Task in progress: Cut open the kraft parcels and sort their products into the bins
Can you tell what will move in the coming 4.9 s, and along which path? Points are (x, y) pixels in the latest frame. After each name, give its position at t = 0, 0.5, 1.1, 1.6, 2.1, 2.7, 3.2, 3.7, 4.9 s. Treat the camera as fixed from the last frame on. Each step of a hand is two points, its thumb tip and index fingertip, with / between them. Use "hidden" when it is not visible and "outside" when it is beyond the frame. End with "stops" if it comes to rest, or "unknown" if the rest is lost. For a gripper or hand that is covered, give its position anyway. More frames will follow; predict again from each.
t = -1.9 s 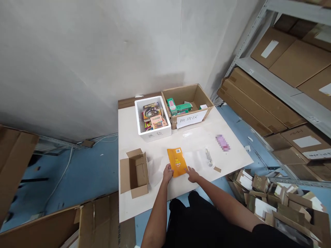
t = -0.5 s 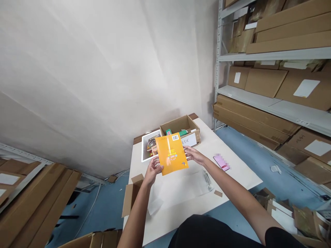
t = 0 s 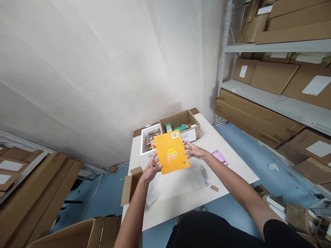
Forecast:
orange booklet: (172, 152) (176, 142) (170, 147) (171, 147) (160, 151) (155, 146) (151, 137) stops
translucent plastic wrap: (177, 183) (177, 183) (177, 183) (177, 183) (177, 183) (177, 183) (177, 183) (177, 183) (145, 172)
left hand: (163, 166)/(160, 153) (176, 152)/(173, 142) (159, 155)/(157, 142) (158, 152)/(155, 147) (144, 158)/(143, 149) (137, 152)/(136, 147) (148, 168)/(149, 163) (168, 199)/(164, 193) (139, 206)/(138, 198)
right hand: (185, 154)/(180, 143) (180, 155)/(177, 142) (180, 152)/(179, 142) (173, 152)/(172, 146) (158, 157)/(161, 146) (150, 148)/(153, 143) (173, 165)/(173, 157) (194, 184)/(193, 179) (149, 176)/(150, 173)

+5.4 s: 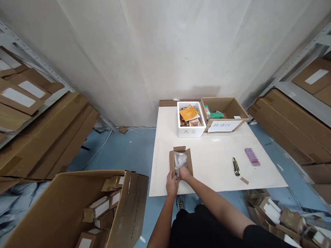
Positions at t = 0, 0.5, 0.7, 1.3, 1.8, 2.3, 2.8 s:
small open cardboard box: (180, 163) (210, 155) (242, 158) outside hidden hidden hidden
translucent plastic wrap: (197, 151) (204, 157) (228, 157) outside hidden hidden hidden
left hand: (177, 180)/(179, 179) (200, 169)/(201, 169) (225, 170)/(226, 170) outside outside outside (236, 181)/(237, 171)

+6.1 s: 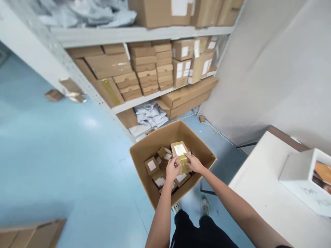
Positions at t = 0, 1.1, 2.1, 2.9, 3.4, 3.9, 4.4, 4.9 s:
taped kraft parcel with white label: (181, 156) (328, 240) (319, 239) outside outside outside outside (320, 233)
yellow and black utility knife: outside outside outside outside (319, 241) outside outside outside
left hand: (179, 165)/(178, 157) outside/(316, 245) (311, 245)/(314, 221) outside/(318, 229) outside/(322, 233) outside/(325, 238) outside/(314, 230) (325, 243)/(318, 229)

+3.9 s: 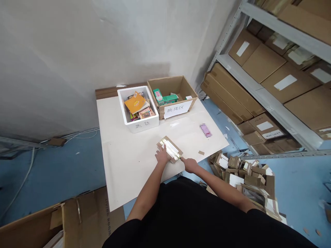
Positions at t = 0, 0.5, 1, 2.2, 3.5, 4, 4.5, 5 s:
taped kraft parcel with white label: (170, 149) (167, 150) (160, 148) (159, 149) (161, 149) (152, 153) (153, 154) (156, 152)
yellow and black utility knife: (182, 159) (181, 143) (178, 139) (180, 151) (174, 146) (172, 149) (172, 154) (173, 154)
left hand: (172, 159)/(165, 145) (172, 160)/(160, 147) (163, 152)/(160, 145) (162, 153)/(161, 146) (159, 157)/(163, 146) (157, 159)/(153, 151) (157, 158)/(154, 151) (153, 153)/(150, 149)
right hand: (186, 168)/(181, 160) (173, 152)/(179, 141) (175, 139)/(176, 138) (175, 151)/(179, 155) (169, 154)/(174, 150) (169, 144)/(171, 151) (167, 149)/(171, 156) (168, 152)/(171, 157)

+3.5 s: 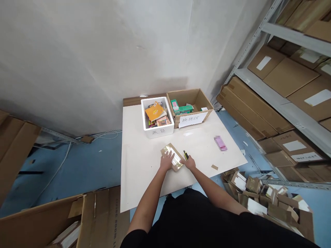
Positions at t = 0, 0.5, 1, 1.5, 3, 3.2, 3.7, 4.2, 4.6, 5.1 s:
taped kraft parcel with white label: (173, 157) (164, 160) (165, 161) (168, 160) (149, 162) (149, 162) (154, 161) (162, 164) (163, 161) (165, 160)
yellow and black utility knife: (186, 156) (184, 158) (184, 163) (184, 164) (167, 162) (165, 163) (172, 159) (158, 152) (160, 153) (177, 170)
left hand: (171, 165)/(175, 154) (168, 167)/(165, 158) (169, 166)/(166, 158) (165, 160)/(163, 155) (141, 170)/(143, 159) (142, 170)/(145, 156) (149, 172)/(150, 154) (167, 169)/(158, 156) stops
right hand: (180, 163)/(186, 160) (181, 153)/(183, 160) (179, 158)/(182, 165) (180, 161)/(182, 167) (164, 157)/(164, 160) (162, 157)/(163, 161) (170, 160)/(171, 161) (156, 154)/(159, 154) (160, 159)/(162, 156) (175, 171)/(178, 171)

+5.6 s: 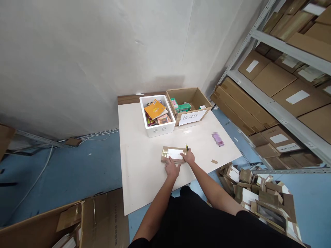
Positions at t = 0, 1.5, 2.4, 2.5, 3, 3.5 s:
taped kraft parcel with white label: (174, 154) (175, 152) (185, 153) stops
yellow and black utility knife: (187, 148) (195, 157) (197, 152) (198, 146) (203, 150) (203, 153)
left hand: (180, 163)/(170, 156) (174, 153)/(172, 148) (182, 159)/(184, 146) (184, 159)/(182, 147) (190, 156)/(186, 149) (189, 156)/(185, 149)
right hand: (181, 153)/(186, 151) (192, 154)/(192, 160) (191, 157)/(194, 154) (191, 153)/(195, 150) (200, 146)/(201, 153) (198, 152)/(202, 158)

